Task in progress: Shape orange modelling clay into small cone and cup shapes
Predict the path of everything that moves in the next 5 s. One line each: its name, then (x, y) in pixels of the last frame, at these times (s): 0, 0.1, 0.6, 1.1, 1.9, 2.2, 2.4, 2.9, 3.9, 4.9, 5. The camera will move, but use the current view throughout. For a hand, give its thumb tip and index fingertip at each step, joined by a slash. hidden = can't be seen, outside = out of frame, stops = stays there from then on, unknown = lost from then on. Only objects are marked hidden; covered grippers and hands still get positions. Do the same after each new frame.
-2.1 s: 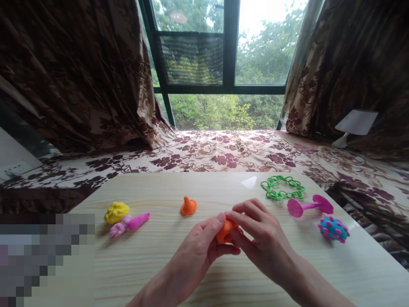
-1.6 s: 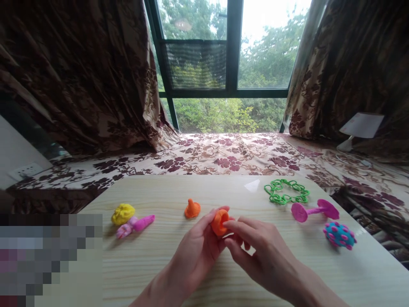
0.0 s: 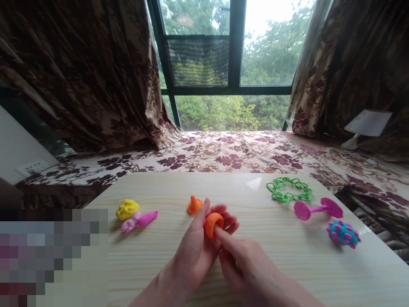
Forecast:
orange clay cup: (214, 224) (220, 217) (211, 231) (217, 221) (210, 228) (215, 224) (212, 227) (216, 219) (212, 231) (216, 227) (216, 229)
left hand: (212, 205)/(223, 209) (212, 204)/(224, 201) (214, 207)/(219, 220) (214, 205)/(225, 201) (211, 205)/(219, 212) (214, 207)/(223, 208) (213, 208)/(219, 216) (212, 206)/(222, 206) (214, 209)/(220, 217) (215, 208)/(223, 214) (213, 207)/(222, 220)
right hand: (225, 258)/(212, 244) (226, 251)/(212, 249) (229, 269)/(209, 234) (223, 252)/(209, 243) (225, 273)/(208, 231) (221, 258)/(210, 227) (228, 266)/(209, 233) (226, 260)/(212, 229) (229, 272)/(210, 236) (229, 267)/(213, 232) (227, 272)/(211, 234)

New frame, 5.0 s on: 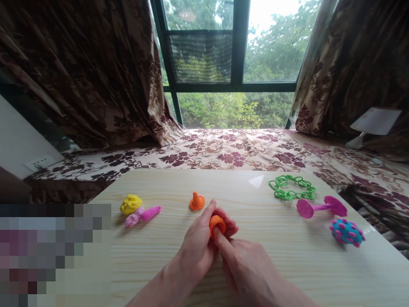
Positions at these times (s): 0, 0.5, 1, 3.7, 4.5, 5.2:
left hand: (215, 204)/(223, 217) (219, 206)/(227, 202) (216, 205)/(221, 215) (222, 206)/(226, 209) (220, 209)/(226, 210) (219, 209)/(225, 204)
right hand: (229, 268)/(213, 231) (224, 260)/(212, 248) (226, 269)/(211, 244) unknown

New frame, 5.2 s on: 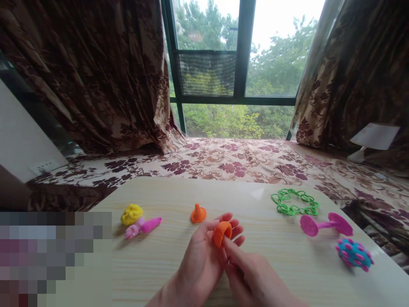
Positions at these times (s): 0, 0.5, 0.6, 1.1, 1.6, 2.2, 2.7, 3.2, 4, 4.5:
orange clay cup: (222, 233) (218, 241) (218, 241) (223, 232) (220, 236) (222, 235) (225, 230) (220, 236) (223, 234) (217, 235)
left hand: (222, 223)/(228, 218) (220, 222)/(226, 227) (219, 221)/(225, 233) (219, 221)/(231, 218) (220, 221)/(228, 224) (222, 221)/(229, 222) (221, 219)/(227, 211) (218, 218)/(228, 221) (223, 222)/(230, 222) (218, 220)/(225, 222)
right hand: (226, 270)/(215, 247) (232, 284)/(213, 251) (234, 284)/(213, 250) (229, 268)/(217, 252) (232, 276)/(217, 255) (233, 271)/(222, 256) (234, 268)/(220, 254) (237, 279)/(221, 249) (235, 273)/(222, 261) (235, 278)/(216, 243)

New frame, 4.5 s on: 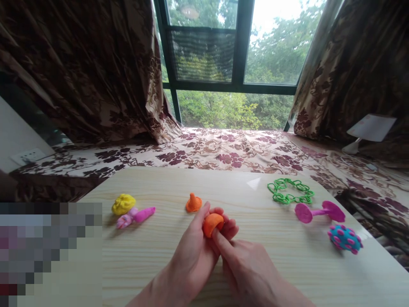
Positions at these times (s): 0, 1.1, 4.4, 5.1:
orange clay cup: (213, 224) (216, 221) (183, 207) (214, 209)
left hand: (214, 209)/(221, 211) (215, 208)/(223, 204) (171, 195)/(183, 195) (212, 199)/(222, 192)
right hand: (230, 265)/(212, 232) (229, 264)/(213, 231) (183, 247)/(177, 223) (229, 244)/(211, 223)

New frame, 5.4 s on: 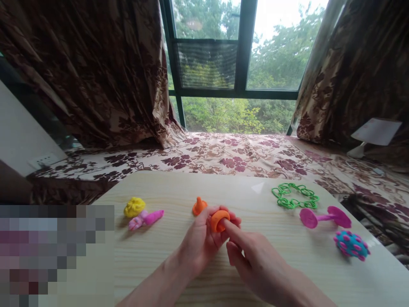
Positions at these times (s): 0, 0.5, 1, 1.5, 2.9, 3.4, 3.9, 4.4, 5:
right hand: (234, 252)/(221, 239) (233, 266)/(214, 240) (235, 259)/(219, 238) (232, 256)/(219, 252) (232, 260)/(215, 238) (233, 251)/(218, 240) (233, 263)/(216, 235) (235, 253)/(219, 228) (235, 255)/(219, 235)

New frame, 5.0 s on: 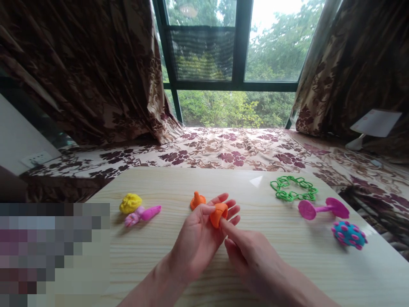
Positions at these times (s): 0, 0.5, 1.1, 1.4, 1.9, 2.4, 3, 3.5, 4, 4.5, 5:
orange clay cup: (219, 214) (213, 218) (218, 213) (214, 219) (220, 213) (215, 219) (219, 213) (216, 219) (216, 215) (212, 218) (212, 214)
left hand: (218, 207)/(226, 197) (216, 203)/(222, 202) (217, 206)/(224, 202) (217, 204)/(224, 204) (218, 204)/(227, 197) (216, 204)/(221, 207) (218, 206)/(227, 203) (214, 203)/(222, 205) (218, 206)/(223, 203) (213, 202)/(219, 205) (213, 202)/(222, 201)
right hand: (233, 247)/(216, 229) (233, 255)/(213, 226) (234, 241)/(219, 226) (235, 254)/(216, 234) (232, 245)/(218, 234) (231, 254)/(213, 233) (234, 241)/(221, 238) (232, 253)/(214, 226) (234, 243)/(216, 222) (231, 256)/(212, 227) (238, 234)/(224, 218)

